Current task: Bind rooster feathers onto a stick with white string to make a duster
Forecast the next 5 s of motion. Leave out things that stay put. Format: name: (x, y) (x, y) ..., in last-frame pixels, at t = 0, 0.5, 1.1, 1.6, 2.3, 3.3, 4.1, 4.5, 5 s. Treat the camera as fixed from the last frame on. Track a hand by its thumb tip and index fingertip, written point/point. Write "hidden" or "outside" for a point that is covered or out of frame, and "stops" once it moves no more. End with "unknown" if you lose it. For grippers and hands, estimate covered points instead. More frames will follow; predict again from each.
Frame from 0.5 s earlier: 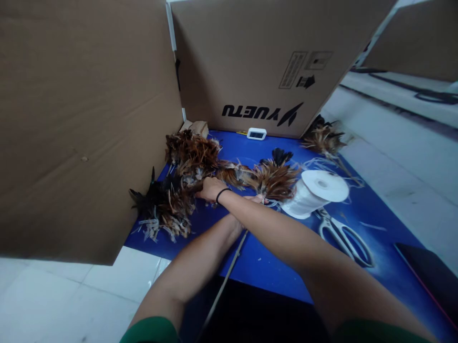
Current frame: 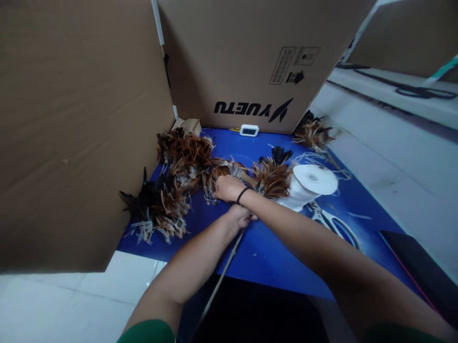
feather duster on a stick: hidden hidden (262, 189) (274, 182) (274, 184) (273, 177) stops
reddish-brown feather tuft: (217, 178) (222, 182) (281, 164) (289, 191) (283, 190) (280, 188) (284, 192) stops
right hand: (214, 194)/(217, 191) (221, 196)/(223, 199) (270, 172)/(267, 173) (283, 195)/(280, 193) (284, 198)/(277, 197) (274, 195)/(280, 186) (276, 197)/(277, 194) (278, 196)/(280, 192) (278, 194)/(284, 190)

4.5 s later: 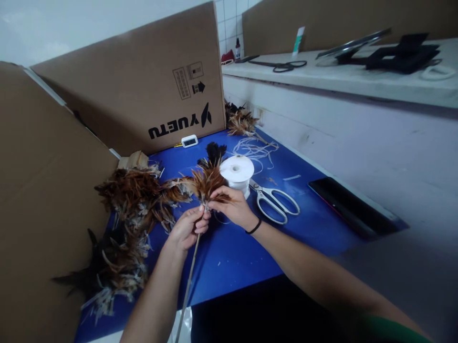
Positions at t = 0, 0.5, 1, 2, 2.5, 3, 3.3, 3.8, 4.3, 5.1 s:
feather duster on a stick: (207, 187) (205, 188) (195, 185) (189, 185) (208, 189) (205, 201) (203, 208) (205, 207) (206, 192) (208, 191)
golden-brown feather tuft: hidden hidden hidden hidden (163, 200) (162, 206) (146, 199) (164, 186) (211, 190) (222, 214)
white binding string: (221, 221) hidden hidden (209, 194) (198, 202) (188, 209) (182, 213) (184, 211) (188, 207) hidden
left hand: (206, 207)/(208, 211) (206, 207)/(208, 212) (196, 205)/(199, 206) (191, 202)/(193, 206) (207, 208)/(203, 213) unknown
right hand: (209, 204)/(212, 199) (209, 202)/(214, 195) (207, 213)/(211, 199) (206, 237)/(198, 246) (171, 222)/(171, 222) (173, 222)/(172, 222) (166, 208)/(157, 199) (180, 193)/(182, 194) (225, 202)/(228, 204) (235, 215)/(230, 215)

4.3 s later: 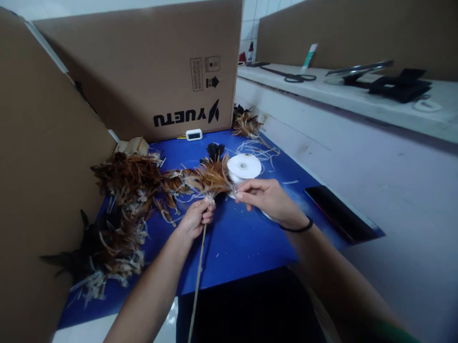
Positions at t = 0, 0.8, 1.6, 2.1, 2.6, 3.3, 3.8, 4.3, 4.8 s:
feather duster on a stick: (213, 184) (215, 184) (207, 173) (200, 171) (205, 172) (204, 176) (202, 175) (200, 175) (195, 173)
golden-brown feather tuft: (223, 181) (225, 208) hidden hidden hidden hidden hidden hidden hidden
white binding string: (193, 197) hidden hidden hidden hidden (207, 194) (203, 193) (202, 193) (199, 191)
left hand: (214, 198)/(213, 205) (216, 198)/(215, 205) (204, 195)/(210, 201) (200, 195)/(204, 198) (202, 195)/(206, 200) (203, 193)/(201, 201) (204, 191)/(201, 205) (201, 197)/(202, 205) (194, 196)/(196, 200)
right hand: (236, 194)/(238, 197) (238, 210)/(233, 209) (201, 199)/(208, 202) (202, 200)/(201, 198) unknown

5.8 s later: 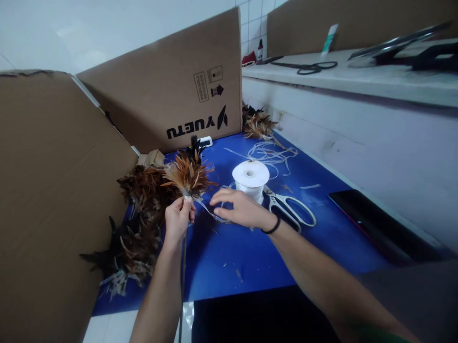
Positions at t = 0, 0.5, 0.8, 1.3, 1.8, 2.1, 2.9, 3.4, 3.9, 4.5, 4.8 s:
feather duster on a stick: (188, 181) (199, 182) (200, 180) (204, 174) (204, 175) (203, 177) (194, 180) (184, 179) (186, 182) (197, 182) (204, 183)
golden-brown feather tuft: hidden hidden hidden hidden hidden hidden hidden (236, 220) (231, 219) (214, 198) (213, 192)
white binding string: (205, 207) (205, 200) (200, 199) (205, 194) (205, 194) (205, 194) (200, 200) (204, 195) (211, 203) (205, 196) (227, 220)
left hand: (192, 199)/(194, 209) (202, 202)/(203, 210) (200, 204)/(203, 207) (205, 202)/(207, 197) (208, 194)/(207, 203) (208, 193)/(208, 204) (197, 195)/(197, 204) (186, 195)/(190, 198) (188, 195)/(192, 198) (201, 198)/(202, 210) (205, 200)/(208, 209)
right hand: (217, 214)/(210, 209) (208, 200)/(208, 208) (199, 200)/(212, 209) (206, 191)/(214, 201) (204, 194)/(212, 205) (205, 193)/(209, 204) (204, 200)/(204, 207) (221, 195)/(216, 199) (242, 229)/(242, 223) (210, 212)/(212, 205) (207, 201)/(213, 200)

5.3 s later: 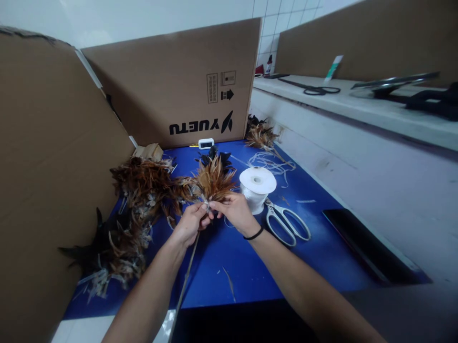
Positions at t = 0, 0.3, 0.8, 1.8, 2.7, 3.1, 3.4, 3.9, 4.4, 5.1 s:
feather duster on a stick: (212, 186) (212, 186) (213, 184) (203, 183) (201, 181) (205, 176) (208, 177) (206, 177) (210, 177) (218, 179)
white binding string: (228, 225) (229, 225) (221, 217) (207, 203) (202, 200) (202, 197) (206, 199) (207, 200) (211, 200) (212, 200)
left hand: (211, 203)/(211, 215) (211, 203)/(212, 215) (210, 202)/(214, 211) (205, 200)/(201, 208) (200, 201)/(203, 209) (201, 204)/(201, 201) (201, 209)/(200, 198) (209, 208)/(205, 195) (213, 199)/(213, 202) (214, 199)/(215, 212)
right hand: (208, 202)/(212, 204) (209, 204)/(211, 205) (210, 202)/(213, 205) (208, 206)/(209, 205) (205, 201)/(204, 210) (205, 198)/(208, 211) (207, 199)/(214, 212) (208, 199)/(210, 210) (213, 197)/(213, 208) (211, 199)/(215, 210)

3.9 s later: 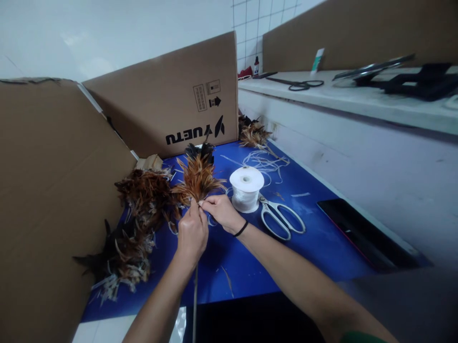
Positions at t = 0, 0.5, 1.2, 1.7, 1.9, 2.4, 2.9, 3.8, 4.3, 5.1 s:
feather duster on a stick: (198, 182) (200, 181) (208, 183) (206, 184) (205, 183) (207, 183) (204, 183) (196, 186) (185, 184) (167, 180)
small brown feather: hidden hidden hidden hidden hidden hidden hidden (202, 235) (202, 235) (182, 221)
left hand: (202, 211)/(199, 199) (203, 202)/(206, 205) (205, 201)/(208, 213) (206, 200)/(206, 216) (204, 201)/(206, 214) (207, 203)/(209, 208) (207, 202)/(208, 207) (198, 201)/(200, 208) (188, 200)/(192, 204) (170, 196)/(174, 199)
right hand: (200, 202)/(204, 212) (204, 200)/(206, 210) (204, 202)/(209, 212) (206, 201)/(209, 208) (205, 202)/(208, 208) (207, 203)/(209, 209) (207, 202)/(207, 206) (202, 208)/(205, 214) (213, 210)/(208, 209) (182, 222)/(184, 221)

